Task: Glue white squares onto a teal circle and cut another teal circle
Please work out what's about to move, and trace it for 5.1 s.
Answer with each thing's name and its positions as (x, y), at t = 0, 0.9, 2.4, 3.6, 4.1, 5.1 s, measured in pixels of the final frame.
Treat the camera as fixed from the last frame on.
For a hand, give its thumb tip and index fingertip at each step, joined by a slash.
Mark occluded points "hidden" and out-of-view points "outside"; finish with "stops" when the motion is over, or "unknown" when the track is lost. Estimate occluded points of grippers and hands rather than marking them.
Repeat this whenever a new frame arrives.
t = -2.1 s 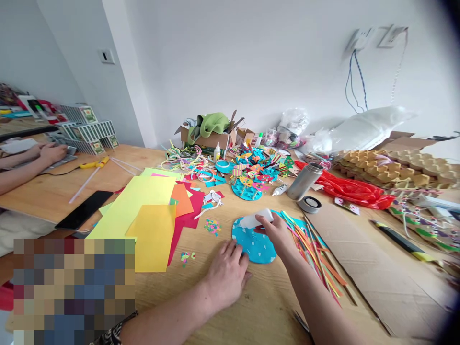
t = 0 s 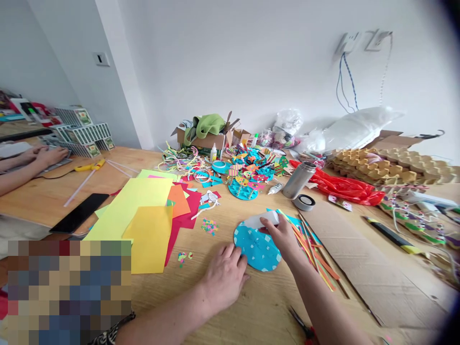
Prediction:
white glue bottle: (262, 220) (261, 225) (264, 226) (273, 226) (262, 227) (285, 237)
teal paper circle with white squares: (257, 245) (258, 248) (261, 254) stops
left hand: (249, 276)/(246, 263) (248, 275)/(246, 264) (253, 281)/(250, 265) (254, 288)/(253, 274) (254, 288)/(253, 273) (251, 283)/(248, 267)
right hand: (259, 218)/(266, 219) (261, 221)/(266, 221) (263, 225)/(267, 224) (272, 223)/(275, 223) (262, 226)/(267, 226) (283, 231)/(285, 231)

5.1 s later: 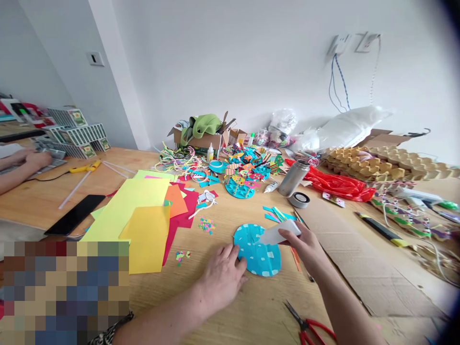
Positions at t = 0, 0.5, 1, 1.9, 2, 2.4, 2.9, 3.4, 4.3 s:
white glue bottle: (279, 233) (274, 233) (258, 225) (273, 231) (276, 234) (275, 232) (258, 225) (258, 229) (273, 229)
right hand: (277, 227)/(280, 227) (273, 227)/(275, 227) (259, 223)/(264, 223) (271, 228)/(274, 228) (276, 231)/(278, 231) (273, 229)/(278, 230) (258, 224)/(264, 225) (257, 227)/(263, 227) (272, 226)/(274, 225)

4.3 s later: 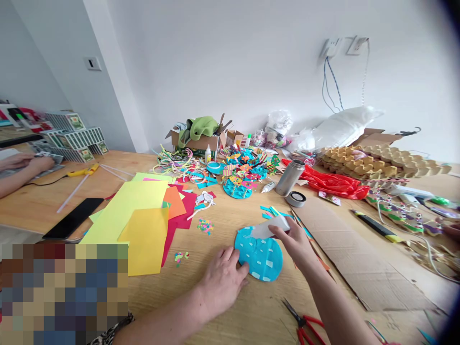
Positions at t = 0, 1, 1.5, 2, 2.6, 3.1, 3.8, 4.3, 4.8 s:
white glue bottle: (270, 228) (259, 231) (275, 238) (262, 227) (259, 232) (282, 236) (262, 233) (259, 233) (279, 242)
right hand: (268, 225)/(271, 224) (259, 227)/(263, 225) (272, 235)/(274, 231) (262, 224)/(267, 226) (258, 227)/(263, 227) (279, 231)/(282, 231) (263, 229)/(269, 231) (260, 231)/(267, 231) (278, 237)/(281, 238)

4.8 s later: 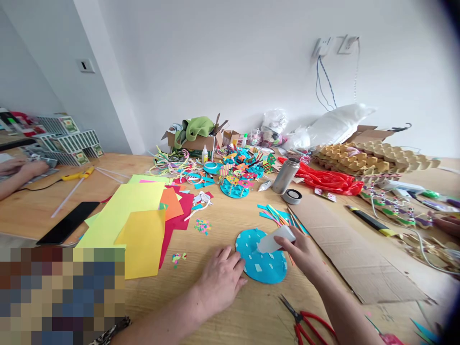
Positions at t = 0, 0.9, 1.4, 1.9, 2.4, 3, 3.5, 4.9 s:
white glue bottle: (276, 240) (262, 226) (270, 235) (271, 232) (260, 230) (276, 233) (267, 233) (255, 229)
right hand: (274, 234)/(278, 236) (260, 228)/(265, 225) (268, 235)/(275, 234) (268, 231)/(275, 231) (259, 231)/(264, 228) (271, 232)/(280, 230) (264, 232)/(272, 233) (255, 230)/(261, 229)

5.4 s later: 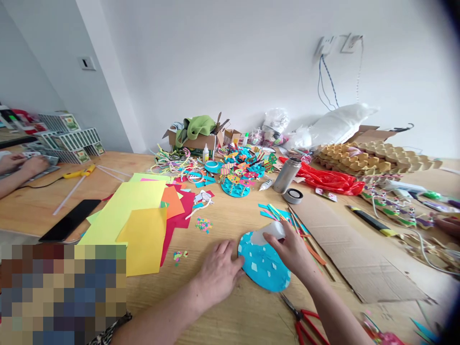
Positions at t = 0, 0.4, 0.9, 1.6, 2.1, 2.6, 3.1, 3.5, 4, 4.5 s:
white glue bottle: (267, 233) (284, 242) (274, 236) (259, 229) (259, 228) (259, 228) (284, 234) (275, 231) (260, 224) (262, 225)
teal paper circle with white squares: (264, 261) (265, 264) (262, 258) (260, 256) (261, 256) (260, 255) stops
left hand: (245, 270)/(244, 260) (262, 306)/(256, 289) (253, 291)/(251, 277) (250, 283)/(247, 269) (250, 283)/(247, 270) (250, 284)/(247, 270) (251, 284)/(247, 269) (252, 287)/(249, 273) stops
right hand: (266, 233)/(273, 232) (280, 242)/(287, 241) (272, 234)/(281, 236) (258, 228)/(264, 226) (259, 226)/(266, 226) (260, 226)/(266, 225) (281, 232)/(289, 234) (272, 230)/(280, 229) (256, 226)/(262, 221) (259, 226)/(265, 223)

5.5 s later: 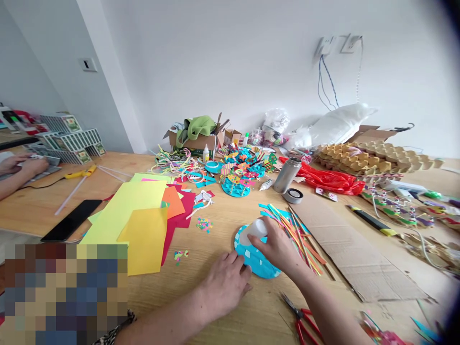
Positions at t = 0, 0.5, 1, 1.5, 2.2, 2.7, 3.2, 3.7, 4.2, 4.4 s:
white glue bottle: (254, 232) (265, 233) (274, 231) (282, 246) (255, 224) (252, 225) (270, 228) (280, 234) (266, 231) (258, 224)
left hand: (251, 289)/(247, 275) (249, 282)/(246, 273) (244, 270)/(243, 261) (250, 278)/(248, 269) (250, 278)/(248, 269) (250, 278)/(247, 269) (245, 268)/(241, 264) (262, 281)/(256, 273) stops
right hand: (253, 234)/(257, 229) (263, 234)/(267, 230) (270, 229)/(279, 230) (277, 242)/(282, 241) (254, 227)/(260, 225) (251, 227)/(256, 223) (267, 228)/(273, 226) (277, 234)/(281, 231) (263, 229)/(268, 226) (256, 227)/(261, 223)

